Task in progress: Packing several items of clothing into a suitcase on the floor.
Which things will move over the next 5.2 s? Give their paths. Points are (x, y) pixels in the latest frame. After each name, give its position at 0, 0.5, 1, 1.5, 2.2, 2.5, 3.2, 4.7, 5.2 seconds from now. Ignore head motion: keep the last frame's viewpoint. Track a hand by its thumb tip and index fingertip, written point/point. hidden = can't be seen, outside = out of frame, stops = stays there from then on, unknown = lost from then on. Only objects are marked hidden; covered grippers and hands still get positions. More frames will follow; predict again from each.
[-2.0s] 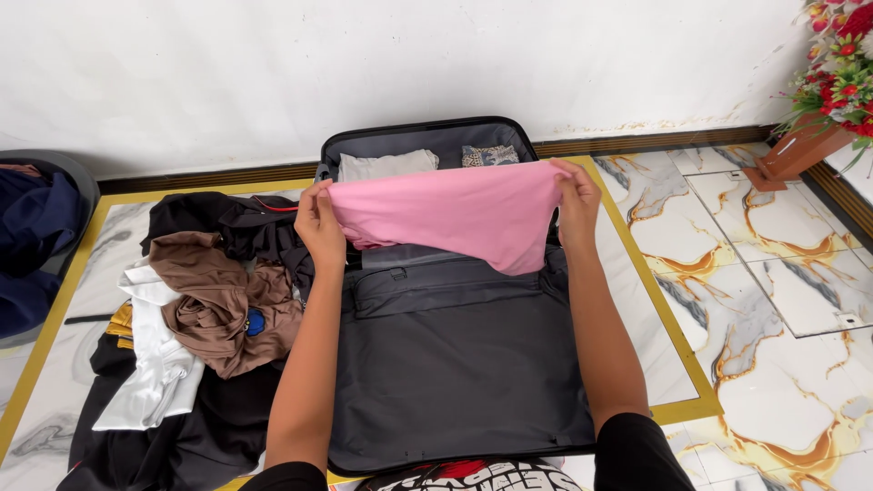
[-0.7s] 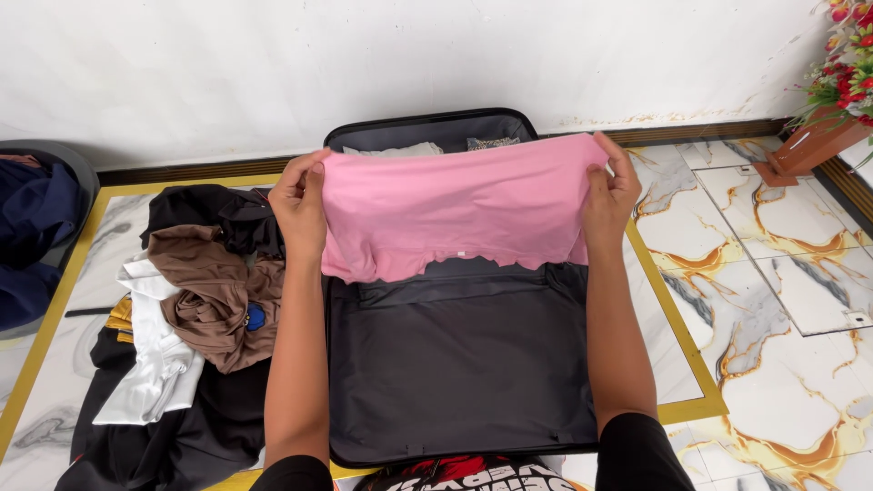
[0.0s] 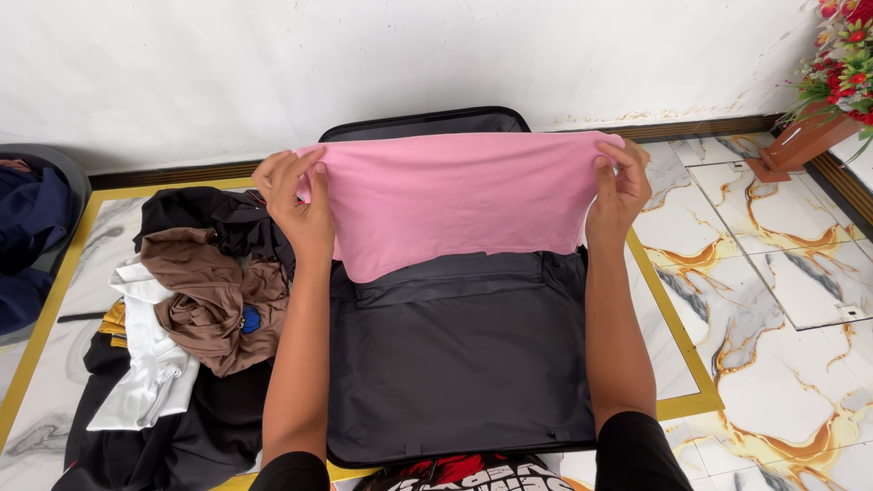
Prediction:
pink T-shirt: (458, 198) (454, 212) (438, 212) (446, 203) (463, 201) (460, 212) (453, 246) stops
left hand: (322, 164)/(322, 153) (287, 166)/(294, 151) (257, 145)/(245, 150) (293, 157)/(302, 152) (303, 142)/(310, 134) (308, 166)/(312, 155) (350, 190)/(355, 176) (325, 198)/(307, 200) (335, 237)/(312, 208)
right hand: (597, 156)/(597, 147) (622, 174)/(632, 146) (618, 163)/(631, 153) (619, 159)/(652, 122) (624, 145)/(613, 140) (612, 161)/(602, 159) (548, 192)/(552, 200) (578, 201)/(593, 185) (590, 200)/(590, 179)

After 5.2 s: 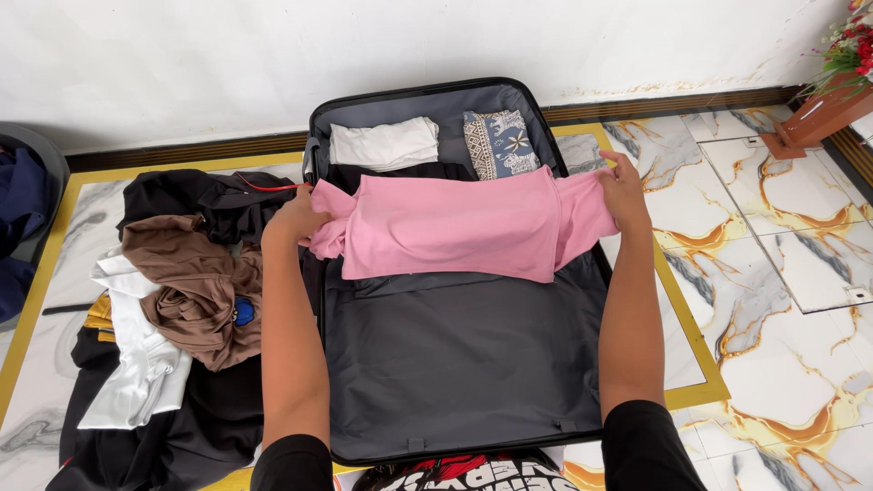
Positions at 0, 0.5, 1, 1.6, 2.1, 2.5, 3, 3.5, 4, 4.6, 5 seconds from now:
pink T-shirt: (457, 225) (454, 226) (452, 228) (446, 228) (456, 229) (451, 229) (451, 230) (452, 194) (454, 161) (464, 183) (449, 206)
left hand: (330, 216)/(304, 186) (316, 192)/(318, 174) (315, 177)/(319, 159) (330, 175)/(340, 157) (417, 210)/(410, 168) (365, 166)/(354, 173) (394, 182)/(381, 174) (364, 146)/(376, 141) (346, 110)/(338, 83) (347, 115)/(330, 82) (366, 159)/(354, 136)
right hand: (596, 177)/(597, 155) (590, 194)/(602, 187) (607, 175)/(596, 172) (543, 169)/(535, 150) (523, 183)/(518, 162) (545, 187)/(559, 191) (529, 188)/(552, 196) (540, 150)/(543, 143) (572, 126)/(578, 112) (582, 124)/(588, 114) (527, 156)/(530, 148)

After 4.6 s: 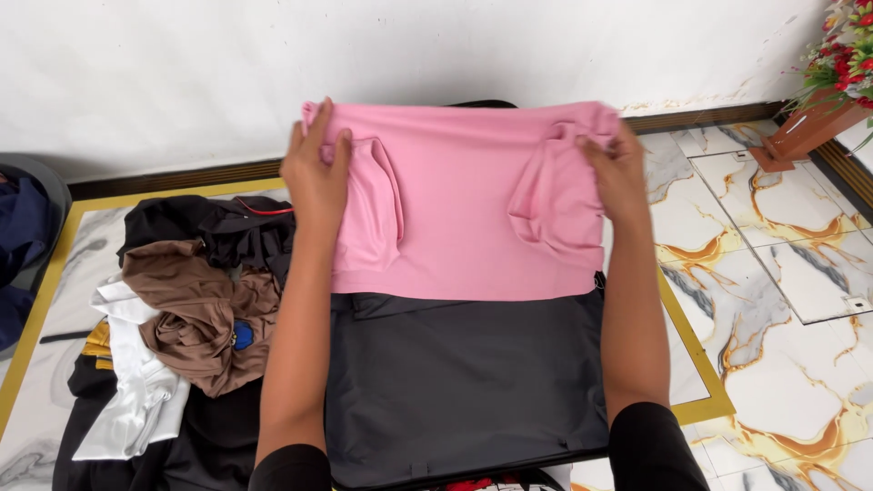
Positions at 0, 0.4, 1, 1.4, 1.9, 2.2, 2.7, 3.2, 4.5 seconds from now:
pink T-shirt: (462, 200) (449, 220) (452, 221) (463, 224) (466, 226) (479, 224) (495, 209) (511, 226) (447, 231)
left hand: (345, 134)/(327, 103) (365, 175)/(353, 152) (448, 156)/(428, 109) (458, 177)/(439, 102) (453, 163)/(442, 120) (480, 199)/(449, 131) (433, 176)/(424, 154) (441, 213)/(418, 211) (392, 169)/(385, 174)
right hand: (580, 139)/(586, 130) (526, 170)/(529, 161) (464, 159)/(466, 141) (473, 154)/(458, 141) (455, 164)/(461, 171) (476, 154)/(467, 150) (525, 150)/(521, 124) (588, 170)/(580, 160) (468, 187)/(473, 153)

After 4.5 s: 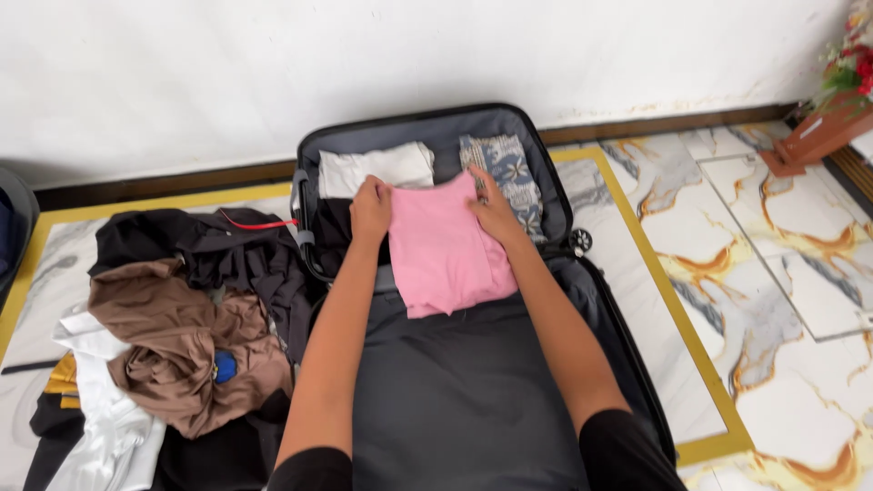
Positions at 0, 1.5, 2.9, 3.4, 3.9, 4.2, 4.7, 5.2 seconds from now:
pink T-shirt: (445, 247) (441, 231) (448, 227) (436, 231) (433, 239) (441, 245) (436, 244) (435, 242)
left hand: (386, 182)/(378, 187) (400, 209)/(380, 165) (410, 214)/(407, 175) (404, 206)/(374, 172) (476, 274)/(483, 234) (451, 235)/(451, 219) (425, 215)/(428, 203) (414, 206)/(413, 192)
right hand: (466, 200)/(471, 165) (464, 204)/(462, 171) (481, 199)/(486, 154) (478, 207)/(475, 174) (493, 217)/(479, 192) (488, 209)/(479, 189) (457, 244)/(450, 231) (442, 230)/(441, 199)

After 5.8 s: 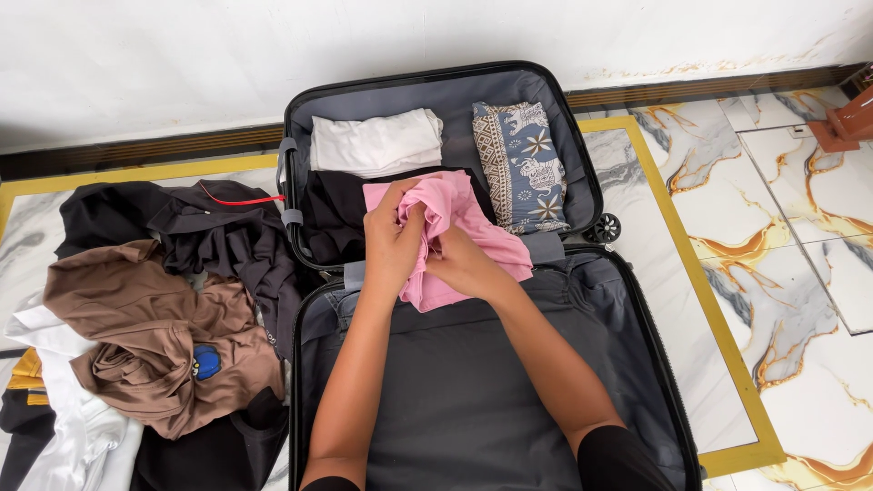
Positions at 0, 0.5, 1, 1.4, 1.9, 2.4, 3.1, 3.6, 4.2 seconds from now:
pink T-shirt: (443, 237) (449, 240) (443, 238) (446, 233) (444, 245) (451, 236) (467, 202) (455, 196) (457, 197)
left hand: (420, 203)/(426, 180) (464, 227)/(474, 200) (511, 261)/(517, 222) (518, 281)/(519, 244) (455, 163)/(458, 148) (441, 164)/(449, 159) (410, 120)/(404, 130) (404, 126)/(400, 136) (424, 172)/(416, 127)
right hand: (418, 261)/(413, 227) (518, 211)/(515, 206) (516, 205)/(515, 188) (501, 214)/(508, 206) (481, 235)/(464, 197) (496, 228)/(479, 185) (534, 211)/(538, 150) (522, 186)/(542, 144) (511, 200)/(536, 149)

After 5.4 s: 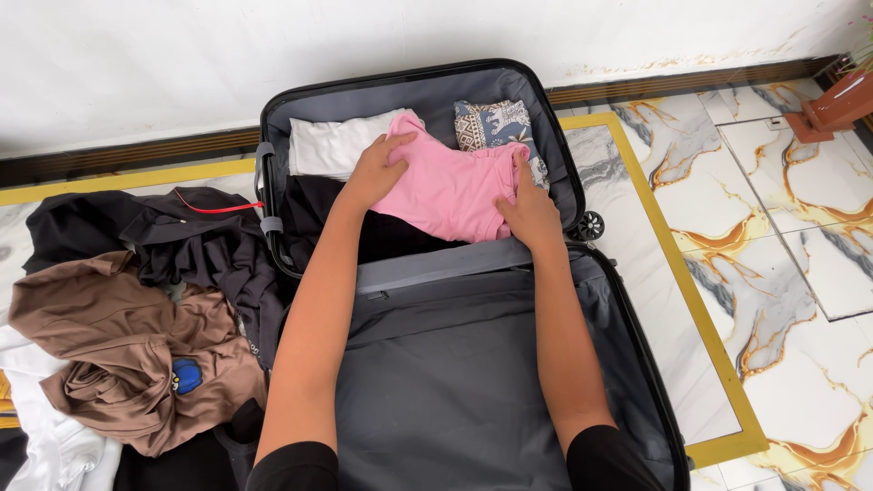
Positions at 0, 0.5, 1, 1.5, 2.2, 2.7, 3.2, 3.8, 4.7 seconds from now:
pink T-shirt: (447, 187) (467, 154) (500, 146) (496, 165) (500, 163) (494, 159) (493, 163) (497, 174) (497, 174)
left hand: (404, 164)/(414, 135) (404, 122)/(429, 86) (465, 62)/(492, 32) (450, 141)/(439, 131) (467, 114)/(462, 79) (518, 169)/(506, 128) (384, 106)/(363, 73) (382, 166)/(358, 132) (357, 150)/(329, 124)
right hand: (495, 202)/(522, 149) (523, 186)/(534, 132) (522, 205)/(537, 172) (537, 182)/(553, 154) (534, 192)/(544, 176) (537, 187)/(549, 164) (487, 164)/(516, 112) (457, 148)/(470, 112) (470, 130)/(488, 95)

